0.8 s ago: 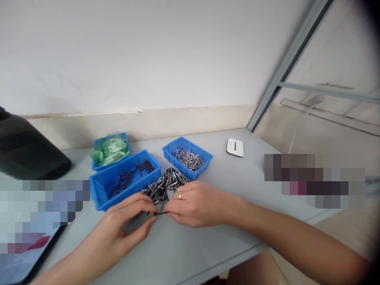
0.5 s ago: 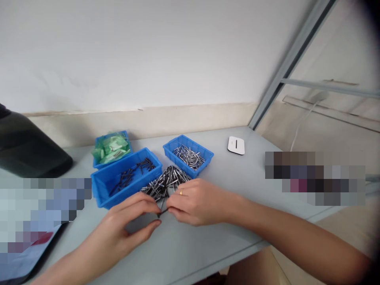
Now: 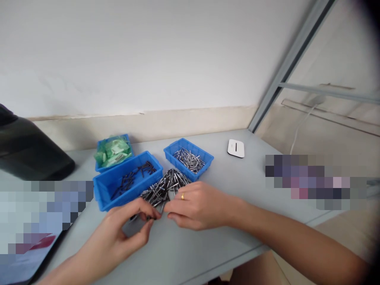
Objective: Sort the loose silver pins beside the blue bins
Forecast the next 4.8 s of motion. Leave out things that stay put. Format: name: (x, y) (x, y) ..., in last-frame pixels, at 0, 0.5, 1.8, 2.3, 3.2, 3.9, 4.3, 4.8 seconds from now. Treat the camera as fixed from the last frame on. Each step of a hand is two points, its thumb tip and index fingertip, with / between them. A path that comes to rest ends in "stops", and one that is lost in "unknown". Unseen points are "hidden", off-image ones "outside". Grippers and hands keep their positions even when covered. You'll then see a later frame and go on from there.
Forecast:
thin black pin: (153, 218) (157, 215) (156, 221) (150, 209) (142, 211) hidden hidden hidden
left hand: (150, 216)/(154, 221) (157, 218)/(159, 225) (162, 225)/(161, 230) (154, 211)/(153, 222) (143, 212)/(146, 212) (114, 177)/(113, 172) (152, 225)/(159, 221) (153, 221)/(159, 218)
right hand: (170, 216)/(171, 212) (169, 222)/(171, 219) (163, 230)/(166, 224) (168, 222)/(158, 215) (164, 216)/(162, 207) (177, 195)/(176, 198) (178, 196)/(177, 199) (180, 196)/(175, 199)

